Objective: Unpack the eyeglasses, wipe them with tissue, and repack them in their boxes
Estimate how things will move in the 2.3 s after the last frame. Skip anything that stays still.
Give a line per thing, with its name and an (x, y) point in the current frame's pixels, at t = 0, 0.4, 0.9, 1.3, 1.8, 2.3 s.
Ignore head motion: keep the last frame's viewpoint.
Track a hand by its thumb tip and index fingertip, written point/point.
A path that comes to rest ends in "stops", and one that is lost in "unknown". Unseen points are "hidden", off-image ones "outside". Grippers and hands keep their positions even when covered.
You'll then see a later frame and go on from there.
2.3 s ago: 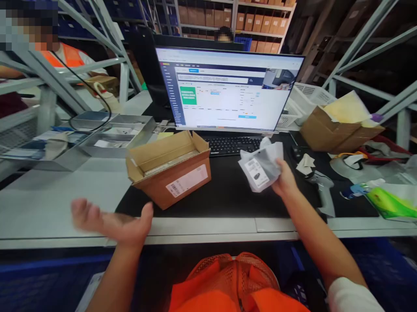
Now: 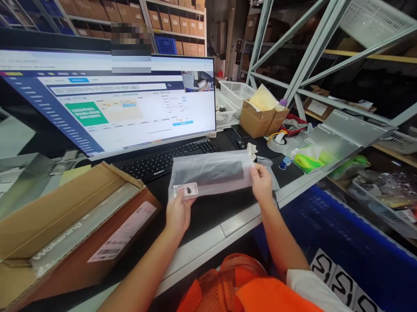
frosted bag with black pouch: (212, 174) (229, 163) (212, 201) (204, 205) (195, 197) (192, 197)
grey barcode scanner: (270, 171) (270, 171) (270, 171) (270, 171) (267, 173) (262, 196)
left hand: (181, 187)/(180, 183) (177, 186)/(186, 178) (198, 193)/(204, 193) (194, 193)/(194, 195) (177, 191)/(184, 185) (171, 190)/(178, 181)
right hand: (252, 167)/(250, 173) (265, 133)/(269, 141) (215, 152)/(216, 155) (234, 182)/(239, 172) (266, 177)/(271, 178) (262, 208)/(256, 202)

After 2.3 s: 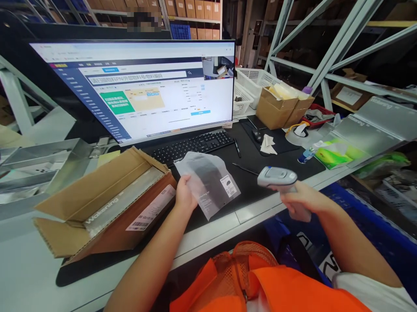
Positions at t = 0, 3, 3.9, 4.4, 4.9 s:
frosted bag with black pouch: (208, 183) (212, 180) (212, 177) (214, 180) (220, 199)
grey barcode scanner: (281, 185) (278, 168) stops
left hand: (191, 175)/(196, 167) (185, 175)/(192, 167) (187, 174)/(194, 168) (209, 182)/(214, 180) (214, 199)/(222, 194)
right hand: (280, 198)/(274, 193) (239, 162)/(236, 172) (233, 163)/(232, 162) (225, 172)/(219, 172) (239, 158)/(233, 158)

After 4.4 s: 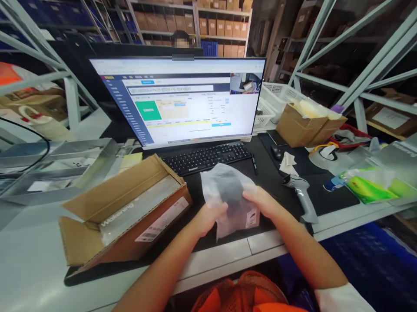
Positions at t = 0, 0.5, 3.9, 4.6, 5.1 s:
brown cardboard shipping box: (129, 214) (129, 214) (135, 215) (189, 242) (242, 194)
frosted bag with black pouch: (230, 199) (235, 223) hidden hidden hidden
silver and orange eyeglasses box: (138, 210) (138, 210) (142, 206) (188, 224) hidden
left hand: (225, 202)/(229, 198) (228, 222)/(237, 216) (139, 250)/(77, 225) (167, 273)/(116, 234) (212, 230)/(197, 181)
right hand: (244, 193)/(235, 190) (261, 180)/(253, 178) (223, 212)/(215, 208) (217, 232)/(202, 216) unknown

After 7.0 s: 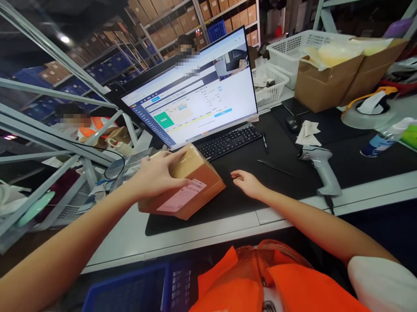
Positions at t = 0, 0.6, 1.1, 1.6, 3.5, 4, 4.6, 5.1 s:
brown cardboard shipping box: (184, 185) (180, 188) (126, 204) (49, 226) (95, 222) stops
silver and orange eyeglasses box: hidden hidden (198, 193) (198, 193) (215, 173) (212, 171) (229, 164) (214, 164)
clear plastic wrap: hidden hidden (199, 195) (199, 195) (216, 182) (213, 179) (228, 180) (230, 194)
left hand: (186, 178)/(183, 149) (184, 179)/(175, 140) unknown
right hand: (234, 182)/(230, 176) (234, 183)/(228, 177) (236, 181)/(230, 177) (236, 181)/(231, 176) (224, 189)/(229, 155) (226, 191)/(230, 154) (229, 165)/(241, 142) (227, 178)/(226, 157)

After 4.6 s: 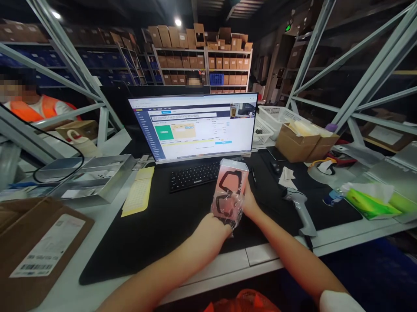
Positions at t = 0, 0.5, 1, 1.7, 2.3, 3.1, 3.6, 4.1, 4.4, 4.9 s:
silver and orange eyeglasses box: (230, 191) (219, 189) (179, 207) (189, 213) (227, 211) (220, 217) (224, 216) (200, 213) (187, 196) (191, 200)
clear plastic wrap: (227, 208) (229, 224) (241, 204) (233, 227) (241, 189) (255, 184) (270, 202) (259, 183) (263, 185) (250, 210)
left hand: (224, 236)/(225, 242) (228, 195)/(230, 167) (159, 202)/(152, 191) (172, 214)/(176, 195) (220, 224)/(224, 215) (208, 215)/(209, 193) (219, 216)/(211, 203) (181, 230)/(177, 192) (183, 209)/(167, 186) (235, 287)/(223, 231)
right hand: (230, 193)/(241, 172) (227, 206)/(228, 183) (243, 186)/(237, 184) (228, 207)/(228, 204) (245, 183)/(244, 183) (253, 178)/(245, 180) (240, 199)/(235, 200) (255, 179)/(254, 179) (268, 172)/(267, 175) (247, 192)/(244, 199)

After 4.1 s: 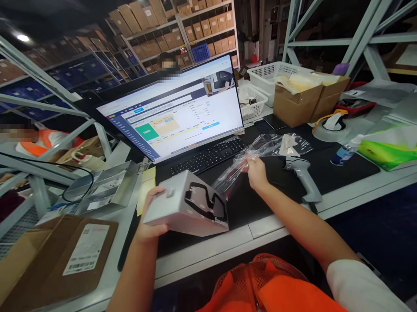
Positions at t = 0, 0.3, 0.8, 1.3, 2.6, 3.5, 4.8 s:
silver and orange eyeglasses box: (187, 205) (174, 191) (181, 193) (181, 193) (181, 193) (190, 192) (200, 201)
clear plastic wrap: (251, 160) (257, 161) (234, 193) (203, 256) hidden hidden hidden
left hand: (166, 226)/(161, 190) (170, 204)/(153, 186) (223, 265)/(212, 217) (197, 251)/(197, 218) unknown
right hand: (246, 157)/(246, 158) (260, 146)/(259, 150) (229, 175)/(225, 184) (203, 248)/(197, 240) (255, 234)/(250, 224) (204, 180)/(216, 183) (230, 186)/(237, 188)

